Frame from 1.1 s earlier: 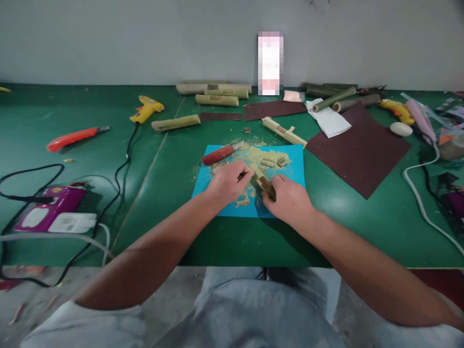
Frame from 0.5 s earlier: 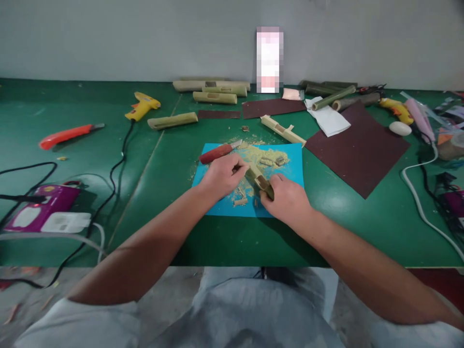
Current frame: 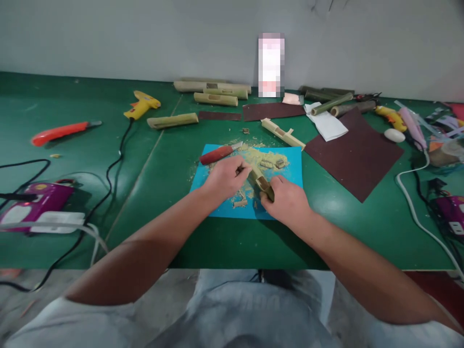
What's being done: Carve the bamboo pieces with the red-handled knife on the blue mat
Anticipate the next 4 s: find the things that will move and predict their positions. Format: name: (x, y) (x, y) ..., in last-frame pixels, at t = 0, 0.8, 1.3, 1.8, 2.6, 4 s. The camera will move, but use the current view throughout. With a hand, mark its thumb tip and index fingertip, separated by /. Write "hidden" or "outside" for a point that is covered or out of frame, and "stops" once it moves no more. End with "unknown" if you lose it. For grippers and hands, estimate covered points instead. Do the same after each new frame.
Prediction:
small folded piece of dark sandpaper: (240, 169) (250, 174) (249, 174) (246, 182) (251, 175) (245, 180)
left hand: (246, 170)/(242, 176) (253, 175)/(250, 181) stops

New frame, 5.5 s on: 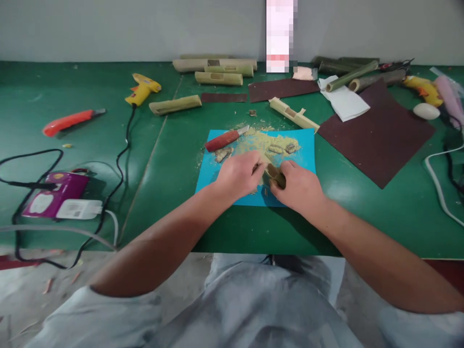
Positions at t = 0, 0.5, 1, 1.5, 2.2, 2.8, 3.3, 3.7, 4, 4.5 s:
small folded piece of dark sandpaper: (256, 167) (264, 164) (265, 161) (262, 165) (258, 170) (256, 166) stops
left hand: (266, 161)/(263, 166) (267, 163)/(264, 168) (266, 162)/(264, 168) (267, 163)/(262, 168) (267, 165)/(263, 168) (265, 164)/(265, 162) (267, 162)/(271, 159) (268, 162)/(270, 162) (268, 163)/(270, 161) (266, 163)/(266, 166)

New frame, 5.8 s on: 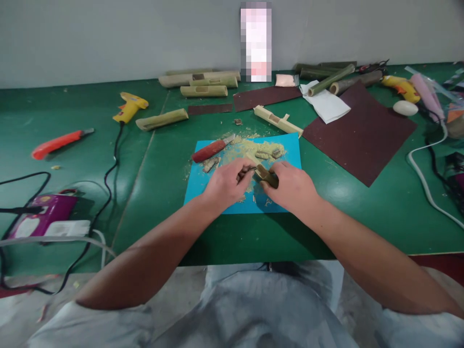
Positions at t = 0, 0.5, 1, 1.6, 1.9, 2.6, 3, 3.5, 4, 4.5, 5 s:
left hand: (251, 172)/(254, 169) (252, 173)/(255, 173) (253, 174)/(256, 174) (253, 172)/(256, 172) (253, 174)/(257, 176) (255, 175)/(259, 177) (256, 175)/(259, 177) (256, 177)/(259, 178) (256, 173)/(258, 169) (256, 176)/(258, 178) (253, 176)/(256, 178)

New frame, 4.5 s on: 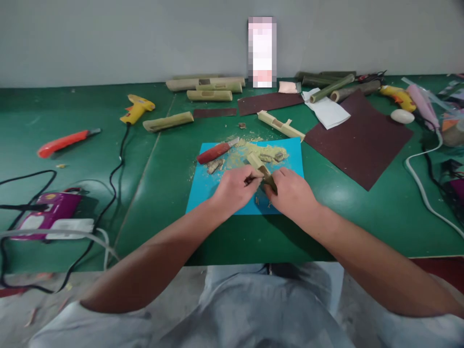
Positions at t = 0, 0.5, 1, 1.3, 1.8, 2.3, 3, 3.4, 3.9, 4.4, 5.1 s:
short green bamboo tube with slot: (263, 172) (265, 172) (266, 171) (266, 170) (263, 173) (267, 178) (266, 178) (266, 177) (268, 176) (268, 181) (265, 177)
left hand: (260, 178)/(262, 180) (257, 178)/(260, 180) (262, 179)/(263, 181) (261, 179)/(263, 181) (261, 180)/(260, 180) (262, 179)/(264, 175) (258, 177)/(261, 175) (257, 177)/(262, 174) (259, 176)/(267, 171) (261, 176)/(264, 174) (254, 173)/(259, 170)

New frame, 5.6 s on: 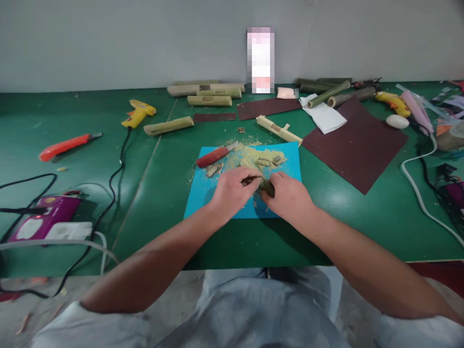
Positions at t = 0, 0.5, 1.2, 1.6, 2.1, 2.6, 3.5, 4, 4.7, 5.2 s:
small folded piece of dark sandpaper: (248, 180) (248, 180) (244, 180) (249, 180) (247, 184) (253, 185) (255, 181) (253, 182) (251, 184) (257, 180)
left hand: (258, 180)/(262, 180) (257, 180)/(261, 178) (258, 181)/(255, 182) (258, 179)/(252, 185) stops

